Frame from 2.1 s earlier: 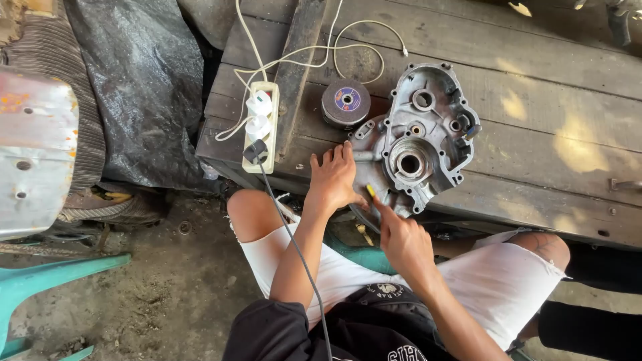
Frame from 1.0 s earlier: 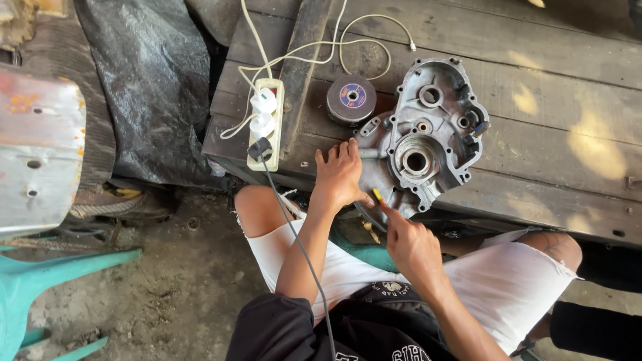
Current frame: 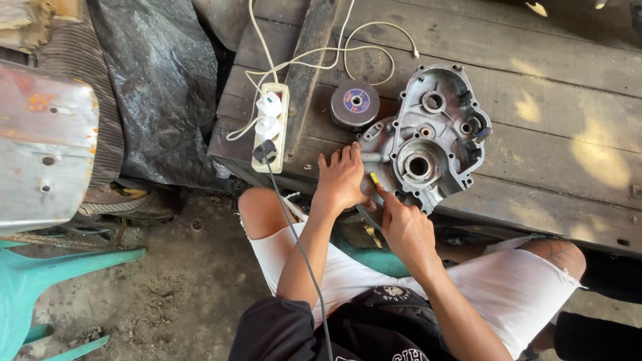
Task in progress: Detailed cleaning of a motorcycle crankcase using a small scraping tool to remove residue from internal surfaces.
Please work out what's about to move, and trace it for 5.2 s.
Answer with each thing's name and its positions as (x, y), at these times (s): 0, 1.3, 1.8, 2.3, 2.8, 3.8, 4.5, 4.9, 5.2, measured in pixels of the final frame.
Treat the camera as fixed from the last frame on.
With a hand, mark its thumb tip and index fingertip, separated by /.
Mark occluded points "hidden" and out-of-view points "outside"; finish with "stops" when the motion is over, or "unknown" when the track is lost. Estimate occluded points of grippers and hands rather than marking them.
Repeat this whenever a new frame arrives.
small yellow scraping brush: (377, 182) (377, 185) (373, 177) (374, 177) (375, 186) (381, 203) (376, 185) (381, 196) (382, 198)
right hand: (390, 210)/(380, 192) (390, 213)/(379, 192) (387, 207)/(377, 187) (387, 204)/(377, 185) (388, 217)/(377, 195) (396, 236)/(383, 213) (390, 214)/(380, 194) (395, 226)/(383, 202) (397, 229)/(385, 206)

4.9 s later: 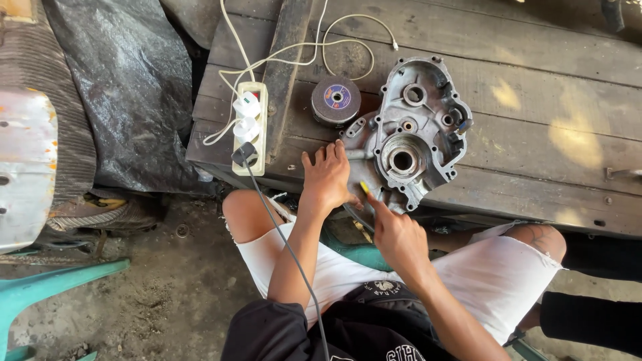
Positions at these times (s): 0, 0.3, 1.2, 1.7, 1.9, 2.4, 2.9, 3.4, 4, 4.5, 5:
small yellow scraping brush: (367, 192) (369, 194) (368, 178) (373, 182) (378, 206) (377, 218) (400, 211) (398, 202) (396, 221) (401, 203) (401, 203)
right hand: (383, 222)/(370, 198) (385, 224)/(372, 202) (383, 210)/(371, 187) (385, 214)/(373, 191) (391, 234)/(380, 217) (395, 250)/(380, 224) (411, 242)/(402, 217) (415, 231)/(402, 207) (417, 253)/(400, 229) (418, 236)/(403, 209) (415, 239)/(404, 209)

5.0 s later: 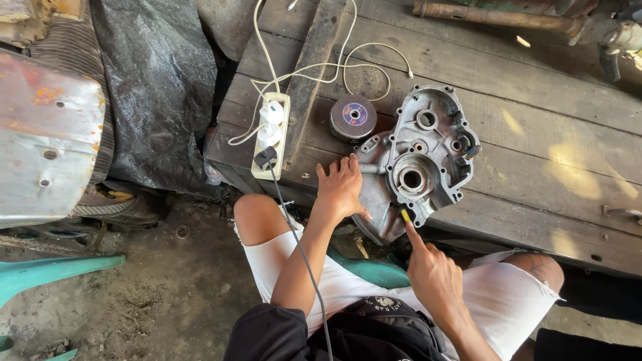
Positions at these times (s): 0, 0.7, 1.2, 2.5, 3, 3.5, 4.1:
small yellow scraping brush: (407, 220) (409, 224) (400, 238) (408, 226) (388, 222) (384, 231) (381, 205)
right hand: (419, 256)/(410, 225) (423, 250)/(412, 231) (415, 266)/(403, 246) (423, 253)/(412, 234) (410, 259)/(391, 232) (403, 266)/(386, 240) (393, 236)/(384, 209)

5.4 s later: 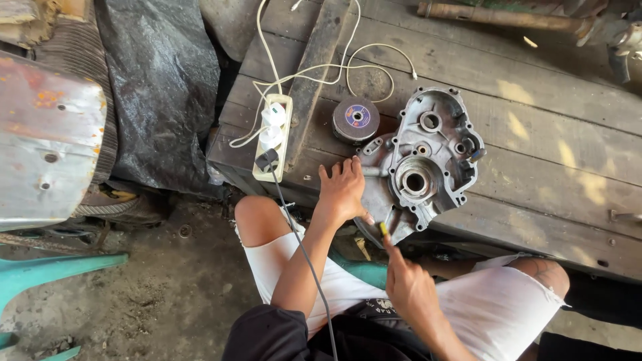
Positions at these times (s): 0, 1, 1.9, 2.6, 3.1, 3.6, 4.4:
small yellow scraping brush: (384, 233) (388, 191) (383, 207) (389, 193) (388, 194) (377, 205) (378, 217)
right hand: (394, 266)/(387, 237) (398, 225)/(388, 200) (392, 240)/(383, 215) (397, 225)/(389, 203) (396, 228)/(389, 206) (391, 234)/(379, 218) (389, 247)/(379, 227)

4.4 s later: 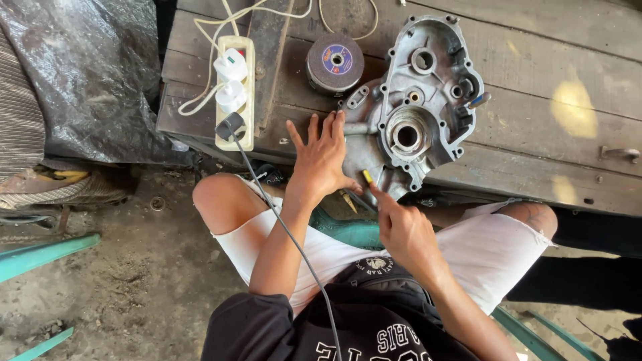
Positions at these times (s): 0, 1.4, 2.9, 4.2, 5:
small yellow scraping brush: (369, 180) (380, 152) (383, 166) (376, 166) (386, 164)
right hand: (384, 213)/(370, 191) (390, 189)/(381, 160) (394, 198)/(382, 177) (387, 200)/(376, 177) (398, 197)/(386, 171)

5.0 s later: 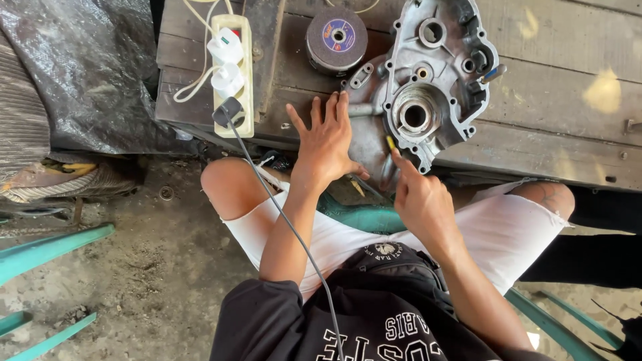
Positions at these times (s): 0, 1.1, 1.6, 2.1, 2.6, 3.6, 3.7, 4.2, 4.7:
small yellow scraping brush: (392, 147) (394, 152) (392, 147) (384, 129) (388, 138) (365, 128) (358, 130) (374, 129) (376, 132)
right hand: (405, 182)/(393, 155) (407, 185)/(395, 161) (402, 180)/(392, 155) (395, 161)/(385, 138) (398, 173)/(388, 146) (381, 157)/(368, 141) (373, 159)/(362, 145) (391, 159)/(379, 144) (390, 163)/(377, 143)

